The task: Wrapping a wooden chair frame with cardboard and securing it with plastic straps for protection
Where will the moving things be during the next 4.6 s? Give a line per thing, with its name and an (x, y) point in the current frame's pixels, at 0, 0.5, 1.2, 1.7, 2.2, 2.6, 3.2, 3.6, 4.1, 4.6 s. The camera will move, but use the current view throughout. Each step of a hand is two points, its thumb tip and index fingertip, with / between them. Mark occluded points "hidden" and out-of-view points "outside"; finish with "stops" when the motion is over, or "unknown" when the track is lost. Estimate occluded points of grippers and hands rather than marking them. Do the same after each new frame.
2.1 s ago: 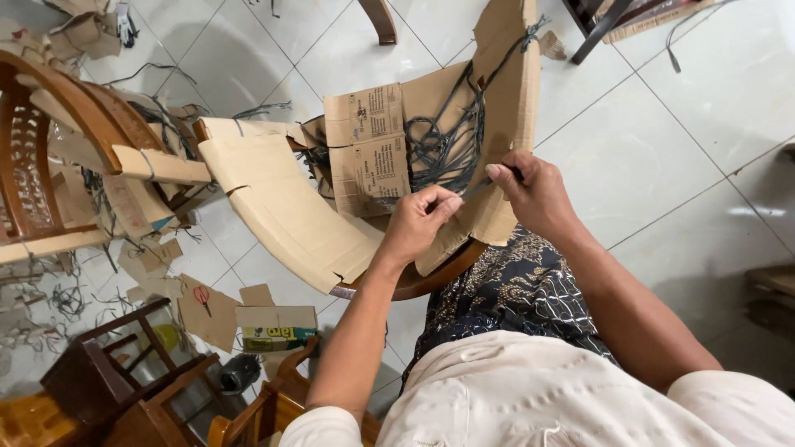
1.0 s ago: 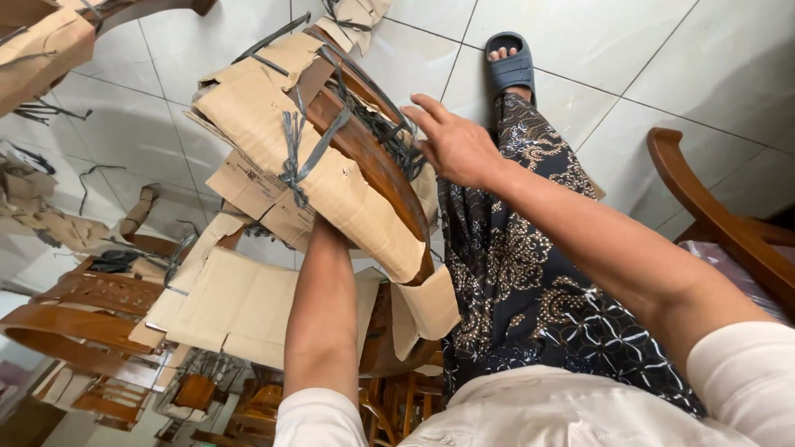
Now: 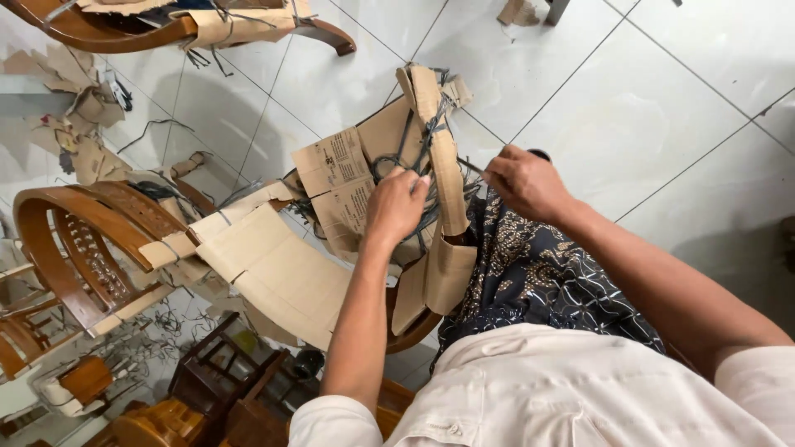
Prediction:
dark grey plastic strap: (470, 166) (436, 170) (470, 148) (464, 145) (447, 162) (449, 162) (437, 157) (453, 138) (448, 151) (445, 156)
left hand: (429, 181)/(419, 203) (501, 176)/(498, 181) (459, 165)/(459, 167) (452, 165)/(457, 165) (433, 147)/(434, 162) (428, 161)/(430, 167) (410, 156)/(422, 150) (443, 163)/(440, 162) (446, 161)/(443, 158) (440, 165)/(435, 160)
right hand: (489, 179)/(491, 179) (468, 172)/(467, 174) (463, 153)/(467, 165) (447, 164)/(447, 159) (450, 175)/(444, 162) (458, 167)/(452, 150) (445, 160)/(454, 160) (452, 147)/(462, 145) (450, 155)/(455, 141) (453, 160)/(448, 154)

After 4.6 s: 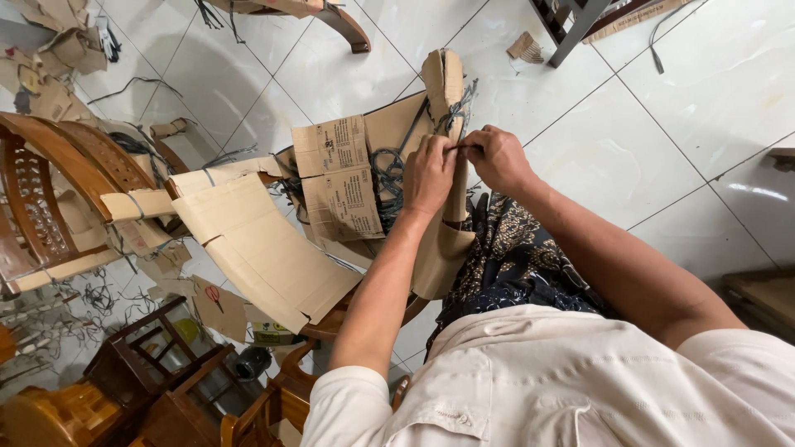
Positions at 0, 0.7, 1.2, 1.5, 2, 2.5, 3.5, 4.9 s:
dark grey plastic strap: (460, 147) (462, 154) (445, 156) (442, 155) (460, 154) (478, 152) (467, 148) (464, 153)
left hand: (453, 154)/(450, 148) (459, 169)/(455, 171) (419, 161)/(414, 172) (400, 158)/(396, 169) (442, 151)/(447, 150) (472, 147)/(466, 156) (459, 138)/(458, 154) (459, 161)/(468, 153)
right hand: (466, 152)/(462, 146) (458, 159)/(456, 155) (469, 148)/(473, 146) (481, 146)/(487, 148) (484, 150)/(490, 152) (494, 149)/(499, 151) (472, 151)/(470, 139) (454, 138)/(455, 150)

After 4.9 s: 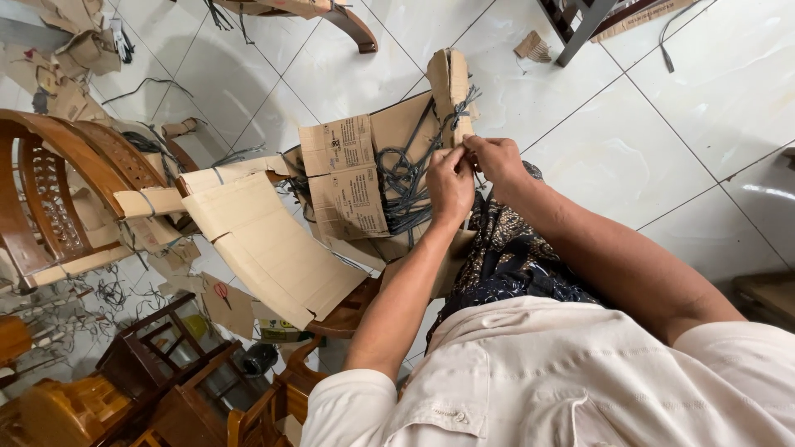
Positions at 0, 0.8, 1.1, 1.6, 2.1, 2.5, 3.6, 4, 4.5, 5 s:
dark grey plastic strap: hidden hidden hidden hidden hidden hidden (402, 153) (364, 220) (430, 253) (455, 261)
plain brown cardboard sheet: (460, 238) (460, 238) (460, 238) (460, 238) (460, 238) (421, 220) (369, 192) (396, 209) (393, 233) (429, 224)
left hand: (463, 160)/(472, 151) (453, 147)/(452, 151) (445, 149)/(439, 153) (450, 149)/(447, 155) (405, 175)/(410, 174) (450, 252)/(444, 238) (428, 245)/(418, 238) (446, 257)/(433, 250) (401, 256)/(394, 238) (425, 245)/(429, 237)
right hand: (458, 136)/(460, 149) (468, 143)/(468, 151) (489, 139)/(490, 146) (494, 145)/(492, 149) (523, 140)/(524, 140) (467, 244)/(477, 229) (407, 173)/(402, 170) (368, 232)/(376, 230) (449, 263)/(452, 259) (476, 272)/(478, 269)

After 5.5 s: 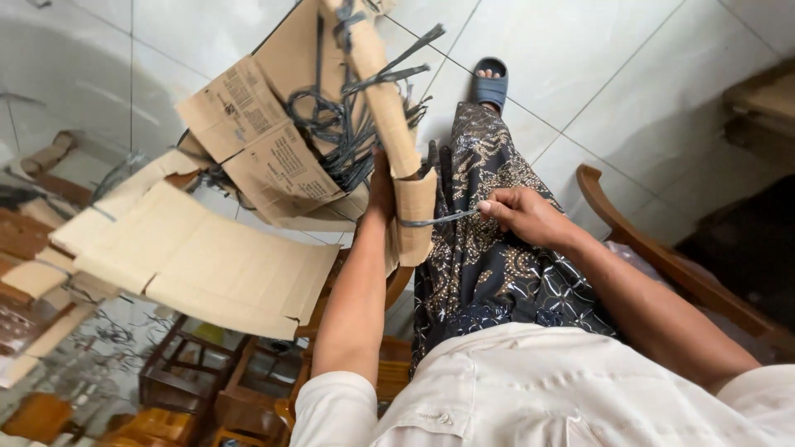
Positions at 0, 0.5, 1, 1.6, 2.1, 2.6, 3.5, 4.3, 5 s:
dark grey plastic strap: (435, 221) (422, 225) (404, 226) (421, 211) (434, 197) (421, 213) (414, 209) (401, 206) (395, 201)
plain brown cardboard sheet: (405, 168) (405, 168) (405, 168) (399, 166) (394, 155) stops
left hand: (379, 146)/(403, 152) (411, 136)/(418, 144) (389, 143)/(390, 144) (422, 235)/(420, 220) (413, 219)/(404, 223) (424, 213)/(425, 212) (407, 221)/(410, 220) (396, 219)/(399, 218) (385, 187)/(387, 195)
right hand: (481, 205)/(486, 222) (479, 171)/(473, 177) (415, 164)/(416, 171) (421, 192)/(423, 197) (455, 192)/(454, 193) (438, 221)/(438, 216) (422, 209)/(420, 195) (413, 209)/(415, 198) (405, 210)/(407, 207)

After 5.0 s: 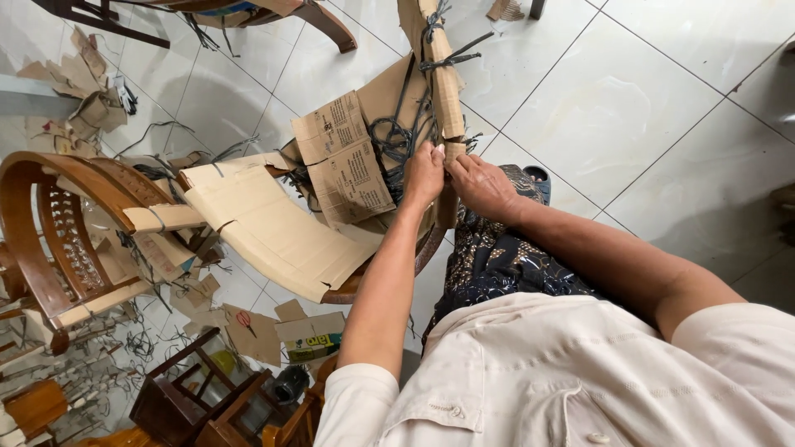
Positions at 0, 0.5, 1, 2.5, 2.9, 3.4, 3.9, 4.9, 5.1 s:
dark grey plastic strap: (447, 168) (448, 173) (450, 175) (456, 179) (459, 179) (459, 176) (452, 170) stops
left hand: (442, 149)/(442, 162) (443, 150)/(440, 158) (450, 187)/(444, 185) (435, 171)/(438, 162) (444, 194)/(439, 198) (452, 170)/(454, 174) (461, 177)/(461, 175) (452, 180)/(438, 168) (450, 179)/(440, 165)
right hand: (453, 181)/(455, 177) (453, 192)/(463, 192) (446, 179)/(448, 183) (478, 179)/(479, 177) (479, 177)/(480, 176) (473, 175)/(472, 174) (466, 165)/(452, 153) (462, 190)/(466, 191) (460, 188)/(464, 187)

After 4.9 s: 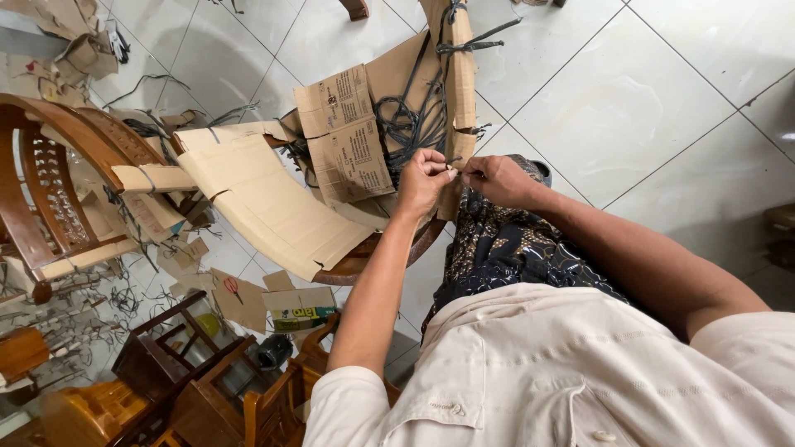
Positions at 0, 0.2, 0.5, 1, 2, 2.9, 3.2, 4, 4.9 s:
plain brown cardboard sheet: (462, 125) (462, 125) (462, 125) (462, 125) (462, 125) (454, 130) (452, 131) (431, 151) (438, 155)
left hand: (456, 172)/(443, 158) (454, 170)/(445, 156) (452, 164)/(449, 162) (453, 166)/(450, 169) (447, 177)/(445, 178) (452, 218)/(435, 200) (393, 246)/(386, 233) (292, 265)/(296, 254) (370, 230)/(379, 237)
right hand: (465, 183)/(469, 185) (463, 181)/(467, 180) (465, 177)/(469, 178) (465, 169)/(452, 163) (469, 171)/(468, 163) (456, 203)/(464, 189) (456, 200)/(469, 191) (442, 233)/(451, 223) (436, 251)/(437, 238)

